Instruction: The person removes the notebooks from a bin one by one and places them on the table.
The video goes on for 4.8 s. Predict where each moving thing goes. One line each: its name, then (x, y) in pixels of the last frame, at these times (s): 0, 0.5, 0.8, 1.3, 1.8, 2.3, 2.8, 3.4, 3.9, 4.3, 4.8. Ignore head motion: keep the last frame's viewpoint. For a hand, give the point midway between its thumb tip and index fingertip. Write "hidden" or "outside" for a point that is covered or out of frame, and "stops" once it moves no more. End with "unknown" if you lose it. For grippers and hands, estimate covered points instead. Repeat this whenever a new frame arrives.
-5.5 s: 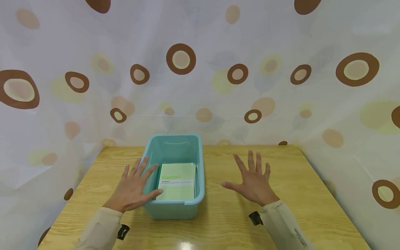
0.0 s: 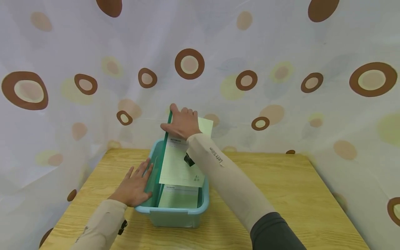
light green Gambit notebook: (184, 151) (209, 140) (223, 141) (231, 149) (232, 161) (229, 169) (228, 173) (226, 175) stops
right hand: (175, 119) (201, 106) (215, 110) (223, 122) (222, 134) (218, 147) (219, 152) (216, 152) (215, 147) (210, 135) (188, 141)

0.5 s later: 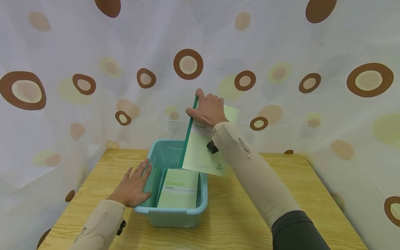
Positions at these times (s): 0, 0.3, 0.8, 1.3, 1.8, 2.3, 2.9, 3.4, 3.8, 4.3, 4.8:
light green Gambit notebook: (208, 140) (222, 141) (230, 149) (230, 161) (228, 169) (227, 173) (225, 175) stops
right hand: (199, 106) (213, 110) (221, 122) (220, 134) (217, 147) (217, 152) (215, 153) (214, 148) (209, 135) (186, 141) (175, 154)

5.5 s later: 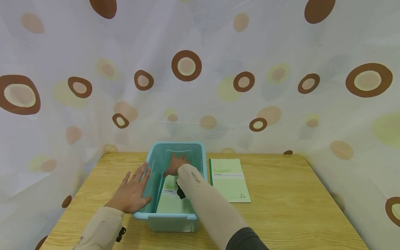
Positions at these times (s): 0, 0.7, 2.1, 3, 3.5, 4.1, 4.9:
light green Gambit notebook: (174, 193) (174, 193) (171, 191) (173, 188) (175, 183) (184, 164) (238, 154)
right hand: (173, 162) (172, 177) (166, 171) (166, 163) (164, 154) (174, 127) (231, 117)

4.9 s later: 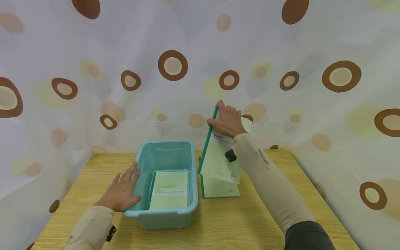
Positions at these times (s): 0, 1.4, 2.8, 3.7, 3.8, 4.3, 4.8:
light green Gambit notebook: (223, 148) (254, 171) (252, 178) (256, 178) stops
right hand: (217, 115) (240, 149) (236, 156) (227, 148) (223, 146) (193, 141) (171, 146)

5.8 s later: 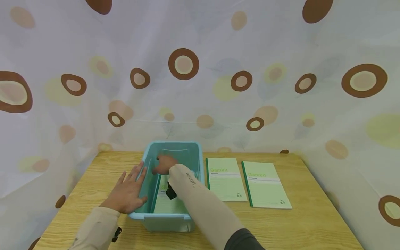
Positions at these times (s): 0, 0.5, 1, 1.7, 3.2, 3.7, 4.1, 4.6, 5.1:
light green Gambit notebook: (170, 193) (170, 193) (168, 193) (168, 193) (170, 186) (174, 171) (181, 160) (221, 166) (238, 184)
right hand: (162, 163) (164, 178) (165, 175) (163, 170) (162, 156) (164, 135) (174, 116) (210, 124) (226, 147)

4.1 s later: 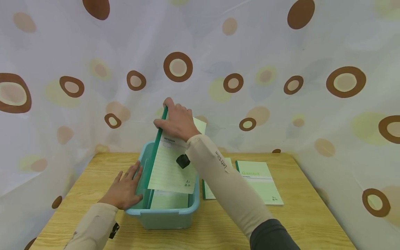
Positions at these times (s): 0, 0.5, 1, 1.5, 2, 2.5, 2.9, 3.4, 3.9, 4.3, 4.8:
light green Gambit notebook: (176, 154) (213, 160) (230, 178) (231, 199) (226, 207) stops
right hand: (169, 116) (203, 123) (220, 145) (215, 168) (210, 179) (209, 181) (209, 180) (209, 162) (190, 144) (167, 153) (160, 169)

